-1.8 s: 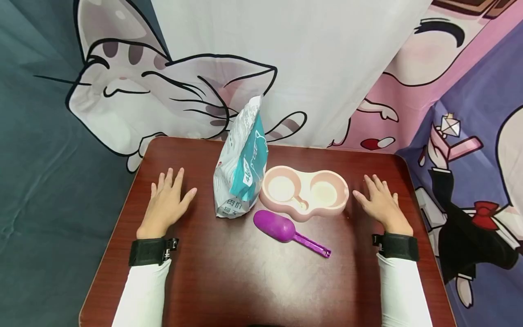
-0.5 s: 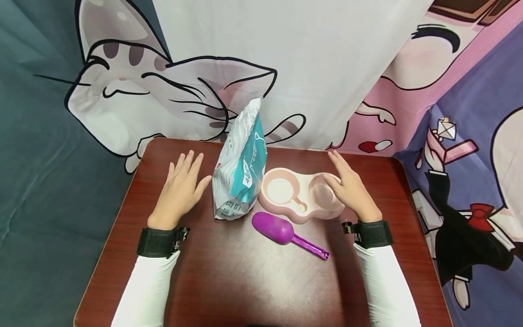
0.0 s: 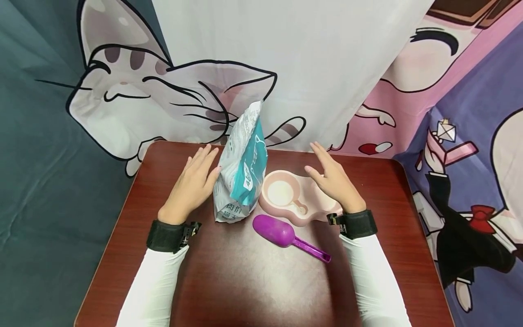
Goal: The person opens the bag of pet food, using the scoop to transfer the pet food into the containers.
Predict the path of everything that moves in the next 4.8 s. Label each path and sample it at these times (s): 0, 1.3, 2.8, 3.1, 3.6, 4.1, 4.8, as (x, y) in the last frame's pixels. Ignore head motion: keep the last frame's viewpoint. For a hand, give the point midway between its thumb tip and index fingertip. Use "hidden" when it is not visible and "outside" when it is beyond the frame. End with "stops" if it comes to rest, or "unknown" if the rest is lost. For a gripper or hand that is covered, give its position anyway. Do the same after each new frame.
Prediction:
left hand: (212, 159) (238, 138) (241, 141) (240, 142) stops
right hand: (301, 156) (264, 143) (246, 145) (243, 144) stops

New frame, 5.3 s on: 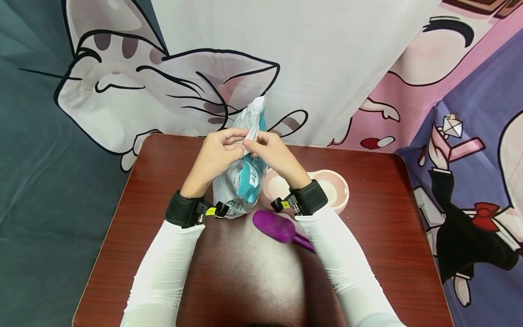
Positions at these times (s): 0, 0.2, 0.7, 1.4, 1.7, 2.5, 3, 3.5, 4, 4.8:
left hand: (240, 140) (240, 140) (239, 140) (243, 139) (245, 136) (252, 124) (247, 124) (249, 119) (242, 120) (239, 126)
right hand: (238, 145) (238, 144) (244, 148) (254, 135) (253, 126) (259, 117) (259, 118) (258, 114) (261, 118) (259, 125)

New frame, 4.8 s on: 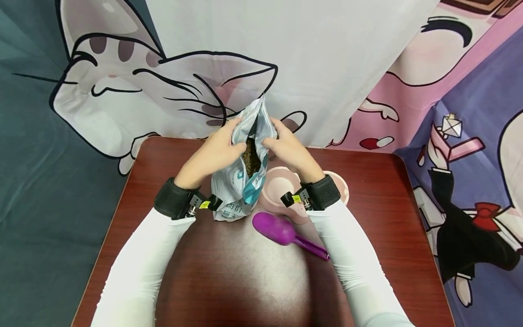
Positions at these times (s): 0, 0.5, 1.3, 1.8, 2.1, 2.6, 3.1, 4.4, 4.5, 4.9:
teal and white pet food bag: (243, 165) (243, 166) (244, 165) (245, 165) (246, 166) (243, 166) (211, 163) stops
left hand: (237, 128) (235, 134) (221, 132) (224, 133) (227, 130) (218, 121) (193, 114) (204, 139) stops
right hand: (257, 127) (254, 141) (272, 140) (270, 145) (272, 156) (268, 152) (240, 158) (235, 180) (233, 180) (252, 176)

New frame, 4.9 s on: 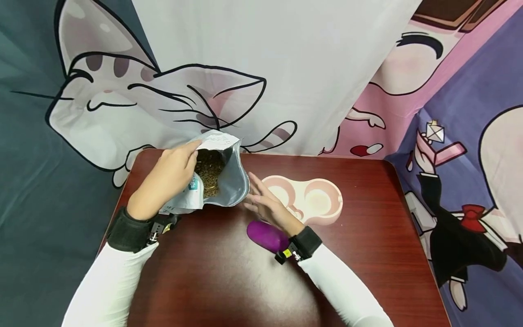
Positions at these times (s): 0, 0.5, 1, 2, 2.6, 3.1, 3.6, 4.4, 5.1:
purple plastic scoop: (280, 242) (280, 242) (280, 242) (278, 246) (274, 253) (276, 240) (280, 233) (283, 230) (289, 211)
right hand: (244, 183) (292, 196) (307, 224) (290, 256) (288, 260) (291, 246) (291, 245) (294, 240) (302, 224)

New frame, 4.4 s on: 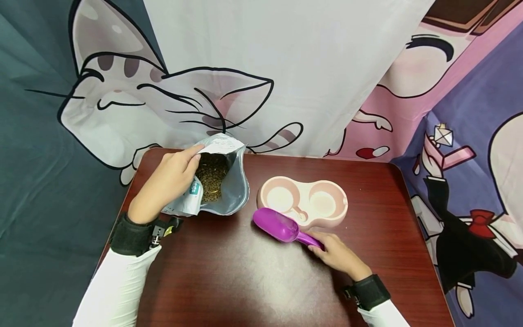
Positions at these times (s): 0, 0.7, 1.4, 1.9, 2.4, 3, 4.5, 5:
purple plastic scoop: (288, 231) (294, 212) (295, 196) (274, 191) (262, 190) (251, 188) (230, 189) (230, 189)
right hand: (299, 241) (307, 225) (315, 213) (295, 207) (281, 200) (262, 194) (240, 192) (237, 190)

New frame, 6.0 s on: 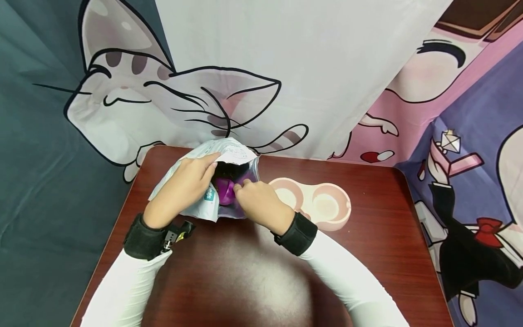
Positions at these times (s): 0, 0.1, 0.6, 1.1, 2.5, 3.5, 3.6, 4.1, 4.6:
purple plastic scoop: (230, 191) (228, 191) (225, 190) (224, 189) (239, 189) (242, 190) (245, 189) (271, 187) (305, 190)
right hand: (235, 192) (233, 193) (230, 193) (229, 194) (255, 197) (261, 201) (263, 201) (293, 199) (326, 200)

